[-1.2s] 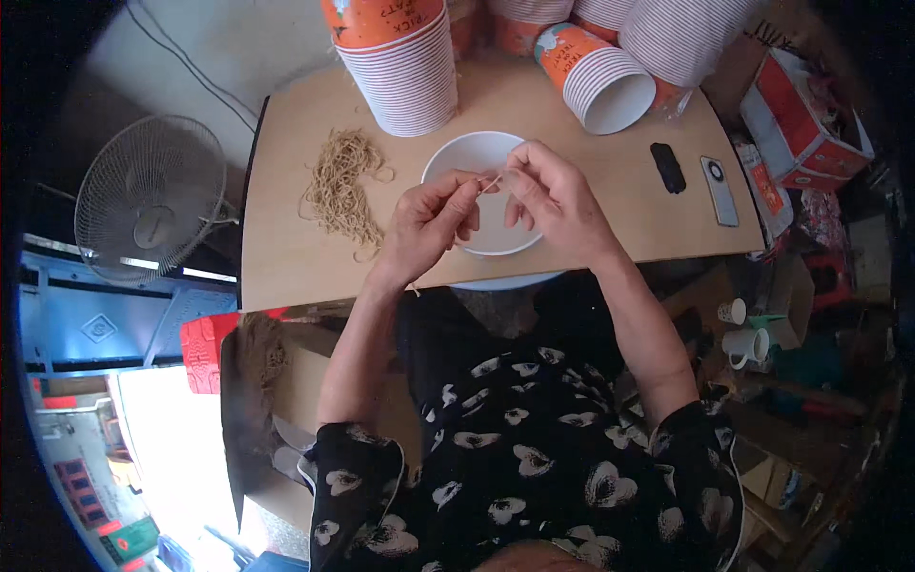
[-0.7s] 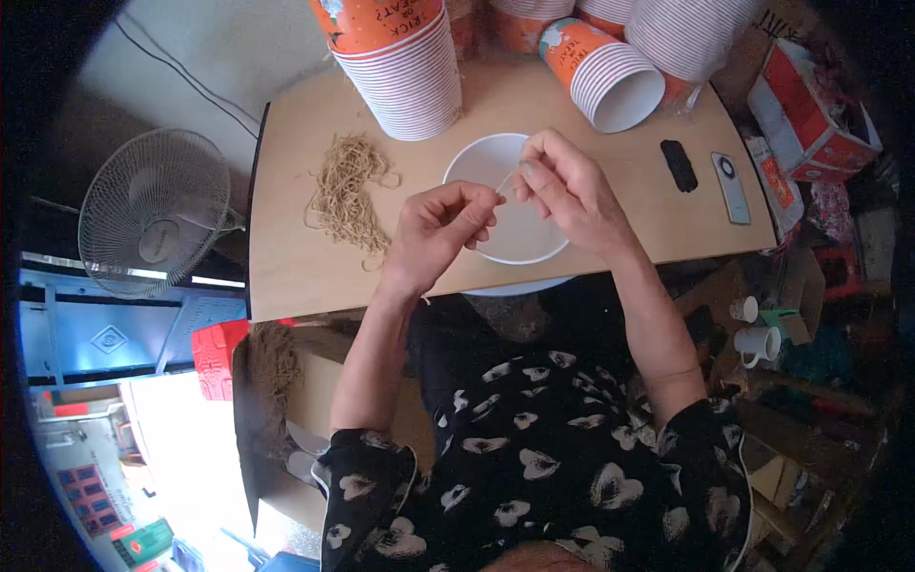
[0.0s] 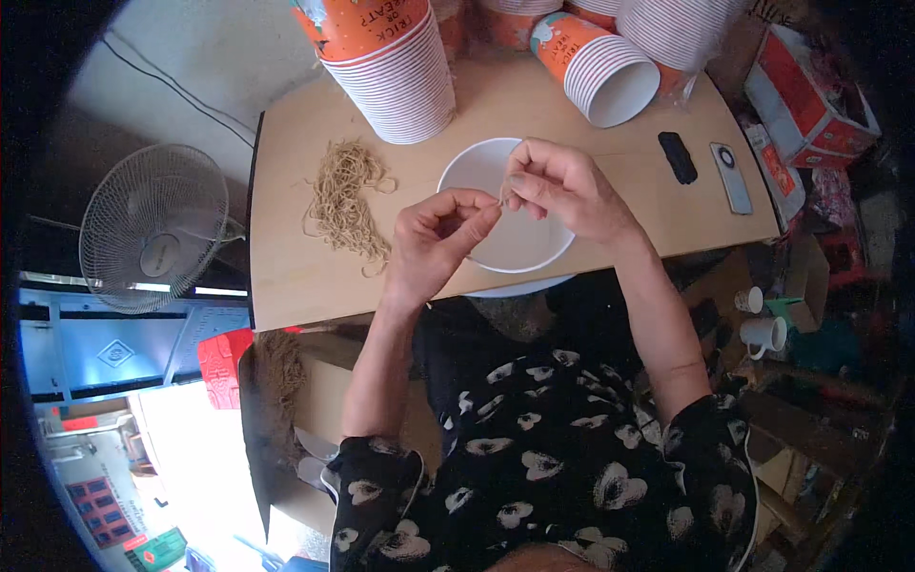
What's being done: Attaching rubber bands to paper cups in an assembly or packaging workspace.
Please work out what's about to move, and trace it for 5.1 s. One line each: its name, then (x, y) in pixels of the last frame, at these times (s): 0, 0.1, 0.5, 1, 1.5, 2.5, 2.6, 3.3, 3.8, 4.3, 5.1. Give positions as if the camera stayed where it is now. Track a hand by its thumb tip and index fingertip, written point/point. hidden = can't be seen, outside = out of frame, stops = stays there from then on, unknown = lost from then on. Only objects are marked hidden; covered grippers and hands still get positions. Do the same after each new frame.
tan twine string: (503, 194) (500, 196) (498, 197) (490, 201) (494, 203) (507, 215) (506, 214) (516, 215) (507, 220) (513, 226) (523, 222)
left hand: (491, 213)/(493, 208) (489, 213)/(492, 207) (486, 213)/(485, 203) (486, 211)/(478, 197) (485, 218)/(482, 209) (493, 222)/(494, 210) (493, 221)/(495, 210) (508, 226)/(506, 212) (500, 228)/(499, 214) (507, 236)/(502, 228) (509, 229)/(505, 222)
right hand: (515, 178)/(515, 188) (513, 182)/(516, 189) (503, 182)/(500, 188) (496, 195)/(500, 201) (498, 197)/(501, 204) (519, 221)/(520, 214) (519, 220)/(519, 214) (525, 210)/(522, 214) (515, 206)/(506, 204) (518, 225)/(520, 223) (531, 211)/(527, 215)

